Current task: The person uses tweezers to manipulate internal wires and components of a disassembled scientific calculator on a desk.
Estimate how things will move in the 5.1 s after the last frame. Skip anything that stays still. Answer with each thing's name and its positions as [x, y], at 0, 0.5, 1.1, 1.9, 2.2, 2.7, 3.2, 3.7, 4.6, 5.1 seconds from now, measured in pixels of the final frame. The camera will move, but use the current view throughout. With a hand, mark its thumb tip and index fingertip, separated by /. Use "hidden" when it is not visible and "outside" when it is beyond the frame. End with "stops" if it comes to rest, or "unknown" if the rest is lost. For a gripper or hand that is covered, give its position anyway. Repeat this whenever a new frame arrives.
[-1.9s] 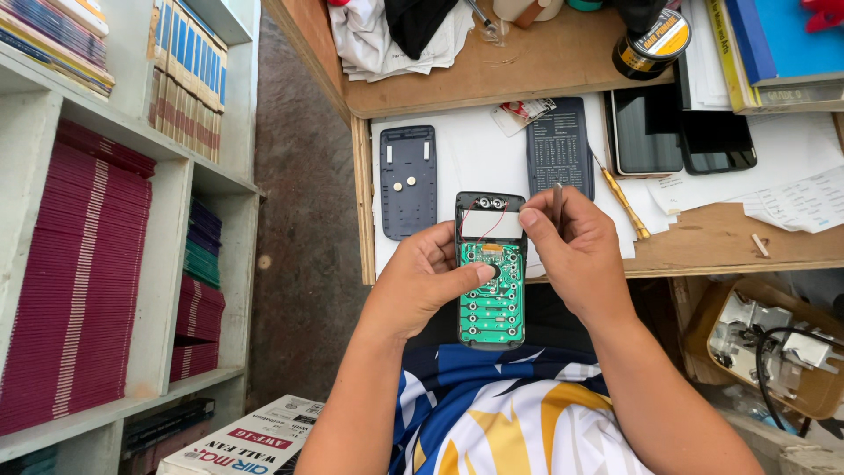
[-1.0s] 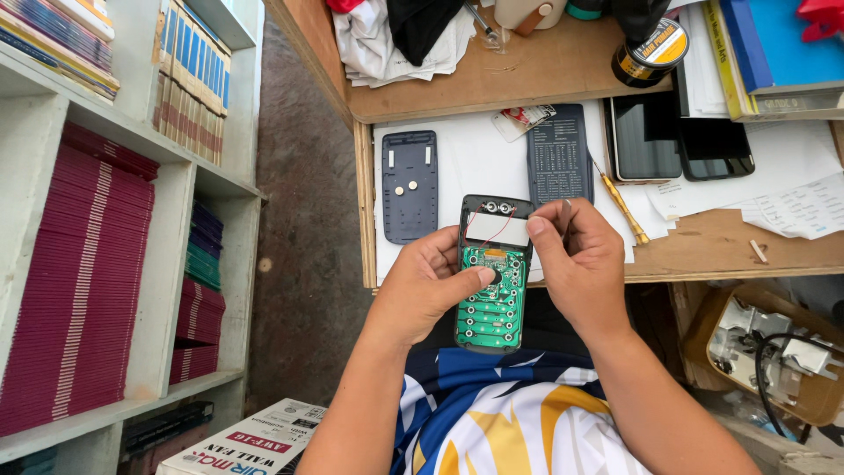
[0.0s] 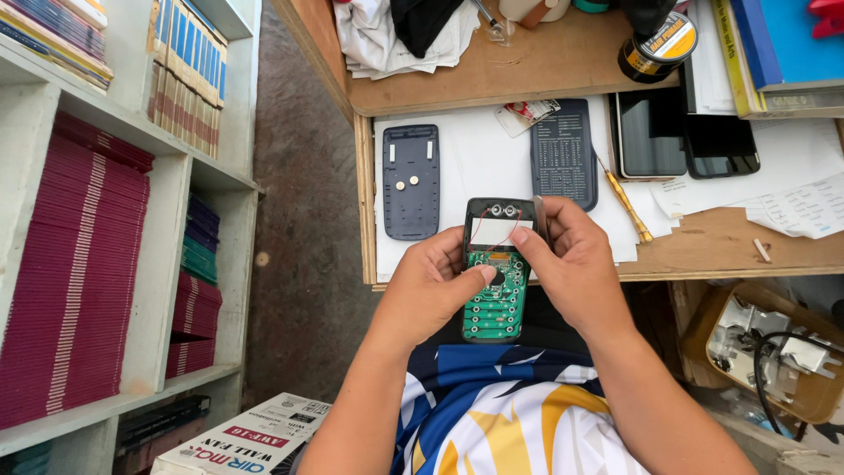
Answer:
opened calculator with green circuit board: [497, 270] [504, 272] [502, 267] [492, 260] [474, 264] [493, 271] [492, 264] [512, 250] [516, 245] [517, 240]
metal tweezers: [541, 218] [546, 215] [541, 206] [531, 196] [547, 208] [561, 206] [574, 205] stops
left hand: [496, 272]/[501, 231] [472, 245]/[490, 227] [474, 234]/[490, 222] [469, 225]/[484, 214] [454, 217]/[475, 206] [484, 224]/[506, 218] [491, 214]/[513, 210] [529, 205]/[528, 194] [525, 271]/[554, 208] [534, 269]/[549, 212]
right hand: [513, 229]/[517, 205] [516, 227]/[519, 215] [517, 215]/[518, 214] [528, 210]/[516, 205] [555, 218]/[549, 196] [571, 223]/[565, 217] [565, 221]/[557, 217] [576, 248]/[570, 236] [585, 256]/[579, 248] [589, 244]/[579, 237]

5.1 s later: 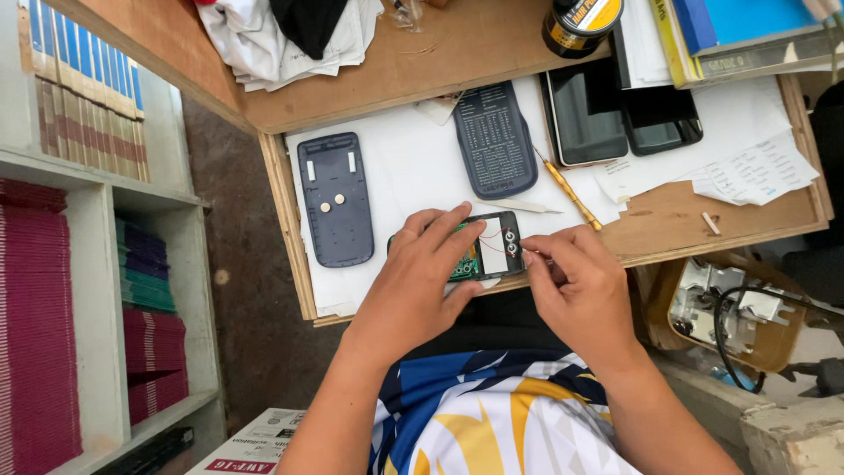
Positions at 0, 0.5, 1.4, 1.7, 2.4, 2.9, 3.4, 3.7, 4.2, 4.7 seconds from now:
silver button battery: [339, 199] [339, 199] [339, 199] [339, 201] [407, 223] [513, 226] [525, 245] [524, 246] [520, 246] [515, 248]
left hand: [479, 288]/[486, 226] [473, 270]/[468, 221] [279, 219]/[284, 202] [278, 214]/[282, 197] [388, 229]/[397, 220] [501, 229]/[509, 221] [486, 276]/[486, 223] [483, 280]/[479, 218] [485, 279]/[475, 222] [482, 281]/[471, 226]
right hand: [534, 253]/[522, 247] [507, 245]/[501, 238] [350, 206]/[340, 192] [342, 207]/[335, 193] [411, 227]/[403, 219] [521, 230]/[518, 222] [537, 248]/[527, 241] [536, 250]/[527, 244] [532, 249]/[526, 245] [524, 248]/[521, 245]

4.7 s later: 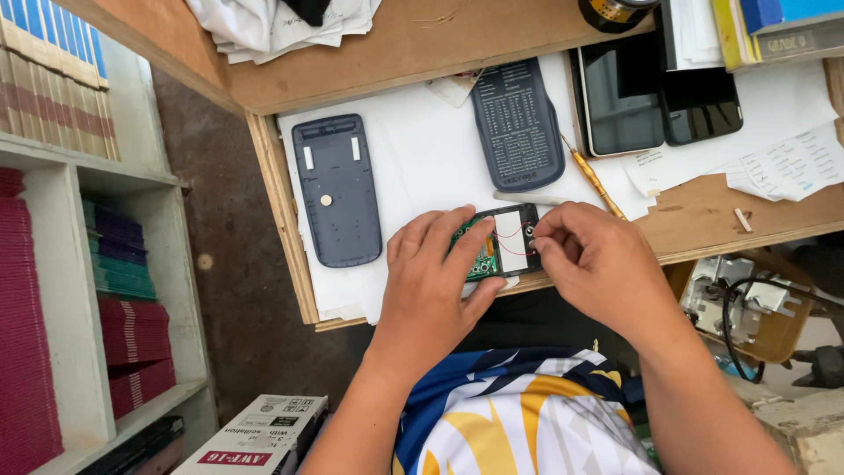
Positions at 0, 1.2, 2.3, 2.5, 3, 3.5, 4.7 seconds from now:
right hand: [544, 245]/[542, 241] [558, 260]/[534, 250] [562, 248]/[537, 249] [560, 249]/[535, 249] stops

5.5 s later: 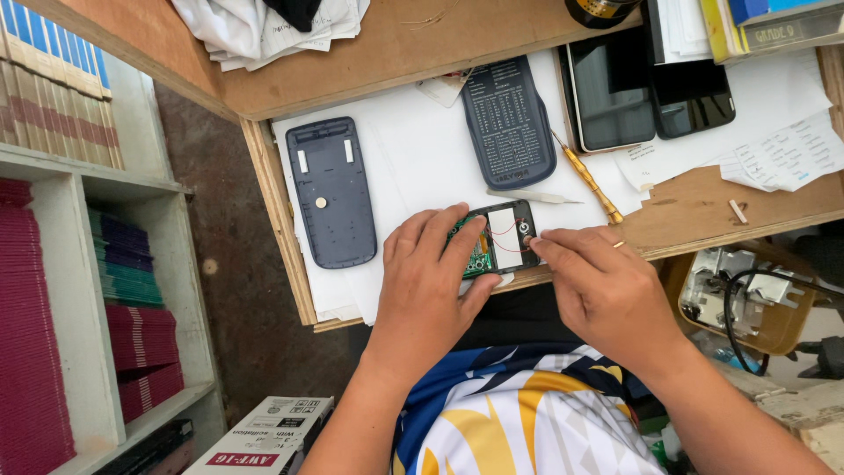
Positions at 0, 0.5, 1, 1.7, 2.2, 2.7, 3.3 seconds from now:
left hand: [493, 279]/[481, 221] [495, 279]/[481, 221] [494, 278]/[482, 222] [508, 272]/[519, 247] [507, 276]/[518, 248] [445, 272]/[450, 255] [312, 214]/[303, 194]
right hand: [559, 254]/[532, 252] [556, 255]/[530, 250] [556, 254]/[530, 251] [554, 256]/[531, 256] [542, 257]/[531, 250] [542, 255]/[527, 241] [536, 250]/[524, 237]

